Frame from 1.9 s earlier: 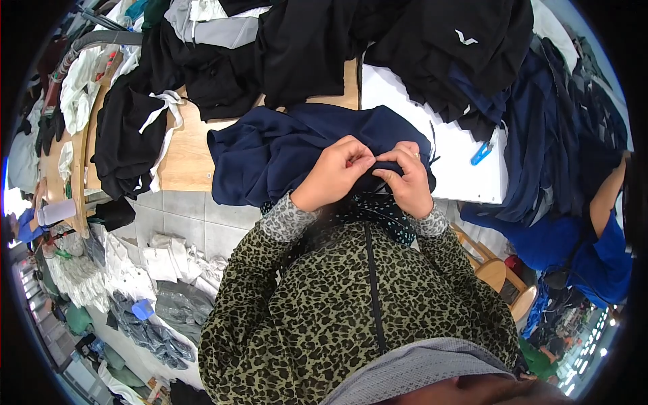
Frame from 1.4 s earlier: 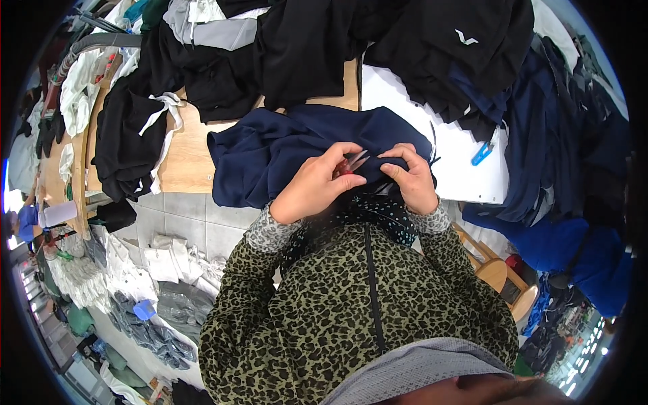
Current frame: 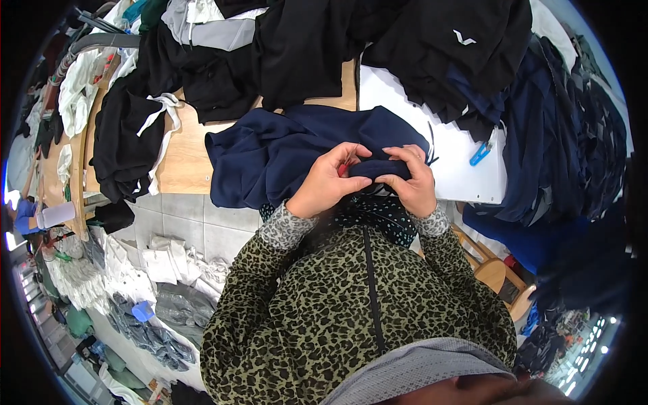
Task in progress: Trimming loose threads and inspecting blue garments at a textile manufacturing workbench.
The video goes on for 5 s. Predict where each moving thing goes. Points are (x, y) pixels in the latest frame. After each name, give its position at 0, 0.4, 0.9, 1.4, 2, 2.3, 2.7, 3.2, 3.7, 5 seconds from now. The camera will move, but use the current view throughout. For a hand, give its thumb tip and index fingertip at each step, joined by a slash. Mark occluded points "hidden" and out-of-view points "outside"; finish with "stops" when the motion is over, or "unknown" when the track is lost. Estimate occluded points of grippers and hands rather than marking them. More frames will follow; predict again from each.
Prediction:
red thread snips: (344, 167) (338, 163) (338, 164) (365, 170) (359, 166) (362, 169) (364, 169) (366, 172) (366, 171) (344, 160)
right hand: (380, 177)/(386, 153) (377, 181)/(384, 160) (373, 179)/(379, 168) (369, 180)/(379, 169) (374, 169)/(378, 168) (371, 174)/(378, 167) (371, 177)/(378, 169) (372, 180)/(378, 170) (373, 181)/(381, 168) (383, 175)/(388, 161)

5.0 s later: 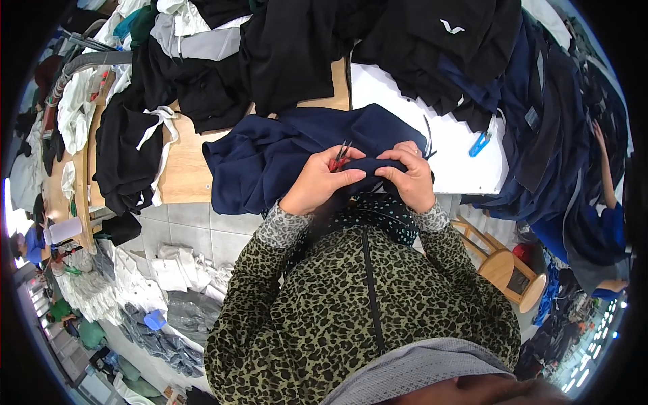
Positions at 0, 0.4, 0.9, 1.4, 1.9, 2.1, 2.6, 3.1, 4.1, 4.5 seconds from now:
red thread snips: (338, 160) (342, 162) (332, 147) (344, 159) (327, 150) (319, 152) (324, 159) (327, 159) (331, 159) (338, 155)
left hand: (363, 174)/(362, 159) (365, 177)/(363, 167) (364, 166)/(356, 143) (351, 171)/(354, 145) (347, 157)/(346, 153) (341, 154)/(341, 152) (350, 166)/(351, 167) (352, 174)/(361, 163) (355, 175)/(364, 166) (362, 157)/(363, 164)
right hand: (379, 173)/(383, 159) (379, 174)/(386, 164) (385, 164)/(385, 153) (388, 166)/(380, 149) (416, 134)/(412, 128) (422, 136)/(422, 128) (416, 147)/(409, 142) (394, 143)/(385, 139) (400, 149)/(392, 142) (377, 166)/(378, 151)

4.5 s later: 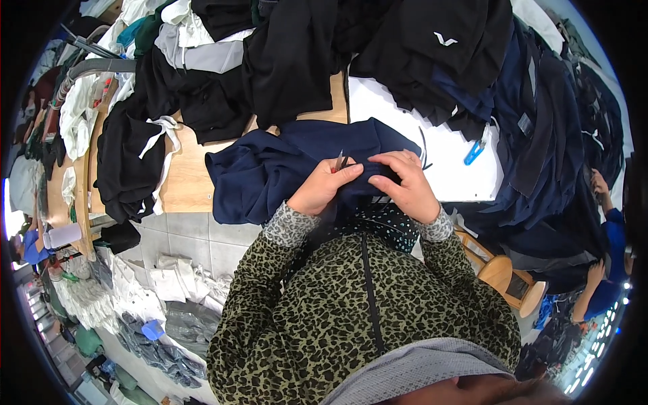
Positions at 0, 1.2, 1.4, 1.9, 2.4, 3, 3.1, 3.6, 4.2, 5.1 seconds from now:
red thread snips: (338, 165) (330, 160) (324, 163) (336, 177) (336, 177) (338, 163) (339, 162) (328, 168) (346, 180) (340, 163)
left hand: (361, 166)/(362, 173) (349, 158)/(348, 169) (346, 162)/(349, 166) (361, 190)/(360, 168) (362, 187)/(363, 167) (359, 168)/(358, 175) (360, 167)/(362, 173) (351, 164)/(352, 160) (363, 185)/(365, 168) (362, 176)/(357, 156)
right hand: (376, 175)/(376, 161) (368, 189)/(370, 162) (375, 185)/(374, 160) (379, 180)/(381, 170) (380, 181)/(382, 174) (373, 185)/(375, 164) (371, 187)/(372, 167) (368, 181)/(373, 172) (369, 183)/(370, 175) (369, 177)/(372, 168)

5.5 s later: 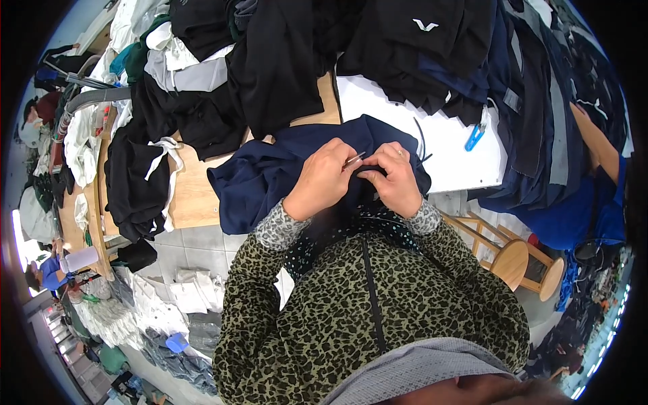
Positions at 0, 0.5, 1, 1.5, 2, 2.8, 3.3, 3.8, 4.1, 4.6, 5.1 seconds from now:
navy blue garment: (301, 164) (316, 167) (300, 167) (292, 165) (300, 164) (302, 164) (302, 164) (306, 167) stops
red thread snips: (351, 161) (277, 166) (331, 167) (313, 162) (328, 167) (329, 166) (330, 170) (346, 176) (340, 176) (331, 172) (334, 217)
left hand: (358, 161)/(353, 157) (306, 162)/(304, 174) (352, 169)/(351, 159) (336, 160)/(330, 160) (345, 163)/(344, 162) (352, 165)/(345, 161) (356, 170)/(350, 166) (365, 184)/(363, 181) (360, 184)/(364, 181) (352, 182)/(355, 174) (339, 193)/(339, 194)
right hand: (363, 175)/(366, 166) (368, 171)/(374, 164) (373, 165)/(370, 172) (374, 177)/(369, 172) (377, 177)/(370, 170) (372, 179)/(367, 175) (383, 173)/(375, 172) (375, 168)/(377, 178) (377, 166)/(374, 175) (374, 185)/(373, 175) (391, 184)/(396, 184)

